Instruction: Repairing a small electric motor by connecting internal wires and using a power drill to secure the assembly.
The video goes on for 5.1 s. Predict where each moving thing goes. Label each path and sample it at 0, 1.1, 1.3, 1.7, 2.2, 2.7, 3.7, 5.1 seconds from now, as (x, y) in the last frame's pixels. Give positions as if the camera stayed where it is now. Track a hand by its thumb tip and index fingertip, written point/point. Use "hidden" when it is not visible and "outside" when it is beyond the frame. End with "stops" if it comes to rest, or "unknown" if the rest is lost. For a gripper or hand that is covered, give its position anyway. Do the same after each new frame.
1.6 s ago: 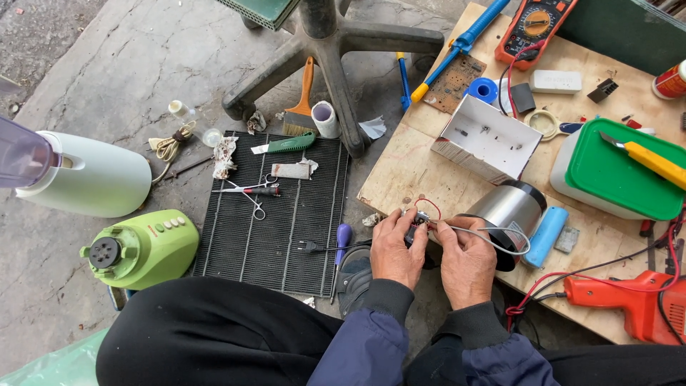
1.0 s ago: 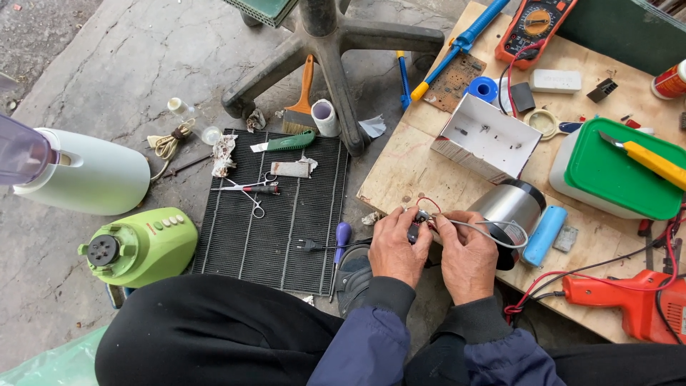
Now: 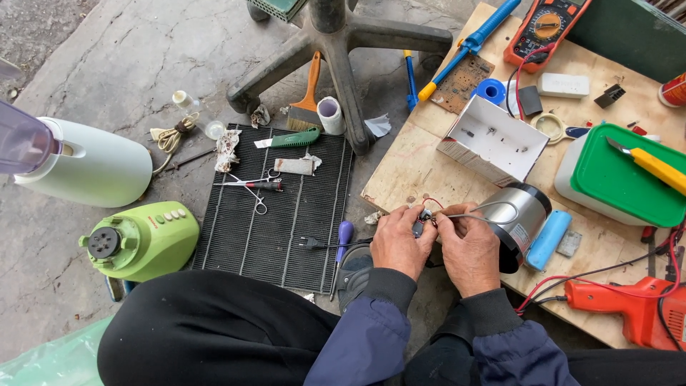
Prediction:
looped grey wire: (505, 213) (504, 215) (499, 214) (504, 216) (503, 214) (488, 209) (467, 194) (467, 188)

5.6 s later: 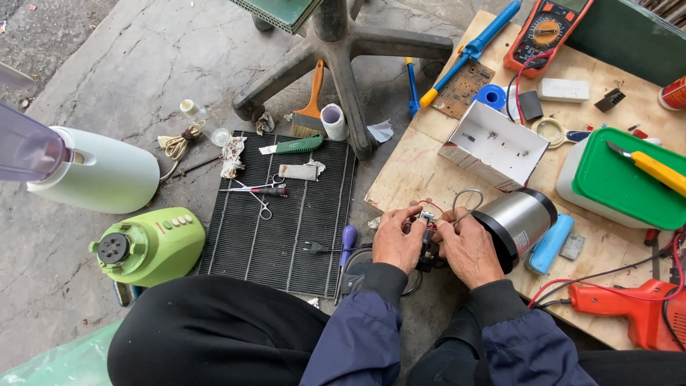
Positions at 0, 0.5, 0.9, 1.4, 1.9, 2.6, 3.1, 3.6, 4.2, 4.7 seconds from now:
looped grey wire: (468, 196) (456, 194) (472, 192) (508, 207) (556, 228) (559, 228) (586, 208) (582, 155) (616, 222) (542, 229)
left hand: (423, 221)/(420, 208) (424, 223)/(421, 209) (422, 221)/(419, 208) (413, 223)/(420, 208) (412, 227)/(419, 207) (413, 227)/(421, 207) (443, 231)/(421, 206) (434, 242)/(405, 214) (439, 246)/(410, 235) (447, 253)/(420, 231)
right hand: (439, 225)/(437, 227) (447, 227)/(443, 230) (446, 222)/(446, 218) (427, 224)/(430, 215) (485, 202)/(485, 195) (502, 201)/(501, 196) (514, 179)/(515, 176) (510, 141)/(515, 142) (569, 210)/(556, 213) (518, 235)/(559, 205)

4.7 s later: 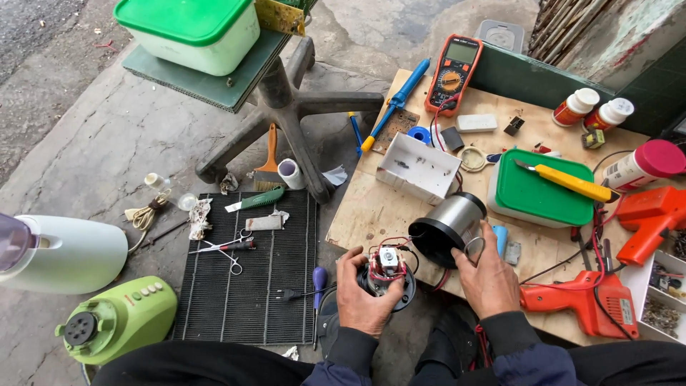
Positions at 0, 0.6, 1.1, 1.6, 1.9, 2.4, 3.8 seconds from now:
small electric motor on black base: (387, 274) (392, 280) (399, 282) (408, 286) (401, 278) (380, 274) (371, 274)
left hand: (397, 279)/(372, 263) (406, 284)/(381, 267) (406, 278)/(385, 267) (391, 273)/(394, 270) (383, 278)/(366, 267) (361, 269)/(365, 268) (354, 270)/(384, 267)
right hand: (456, 253)/(485, 221) (487, 267)/(494, 254) (409, 301)/(426, 266) (411, 302)/(420, 267) (408, 292)/(413, 265) (393, 299)/(399, 279) (405, 280)/(400, 272)

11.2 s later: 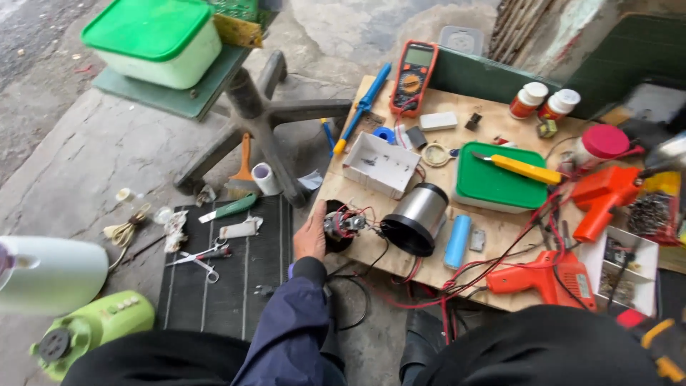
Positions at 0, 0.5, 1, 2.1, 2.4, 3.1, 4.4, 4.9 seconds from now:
yellow and black cordless drill: hidden hidden hidden (427, 262) (425, 261) (419, 271) (428, 245) (434, 243)
left hand: (326, 201)/(318, 214) (324, 198)/(319, 214) (322, 203)/(325, 209) (312, 206)/(328, 210) (312, 206)/(328, 211) (315, 207)/(325, 209) (352, 231)/(325, 208) (350, 233)/(324, 209)

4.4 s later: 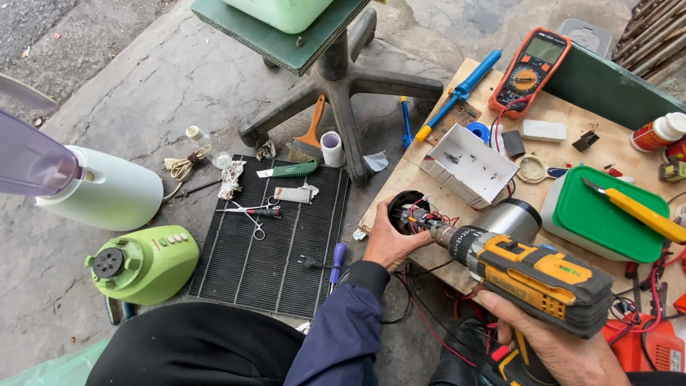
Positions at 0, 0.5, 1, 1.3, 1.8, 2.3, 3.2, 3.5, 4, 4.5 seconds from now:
yellow and black cordless drill: (534, 279) (538, 277) (535, 278) (538, 279) (541, 280) (543, 284) (537, 283) (529, 279) (519, 287) (531, 292)
left hand: (435, 234)/(402, 199) (434, 236)/(403, 200) (433, 237)/(404, 200) (430, 237)/(402, 201) (431, 238)/(403, 204) (432, 238)/(402, 204) (428, 233)/(400, 191) (401, 226)/(402, 206) (395, 222)/(393, 208) (396, 222)/(393, 216)
right hand: (483, 293)/(486, 300) (487, 293)/(488, 306) (478, 291)/(494, 313) (484, 291)/(493, 302) (487, 292)/(492, 302) (486, 296)/(497, 317) (484, 295)/(489, 321) (476, 292)/(468, 297) (470, 300)/(468, 301) (478, 301)/(472, 301)

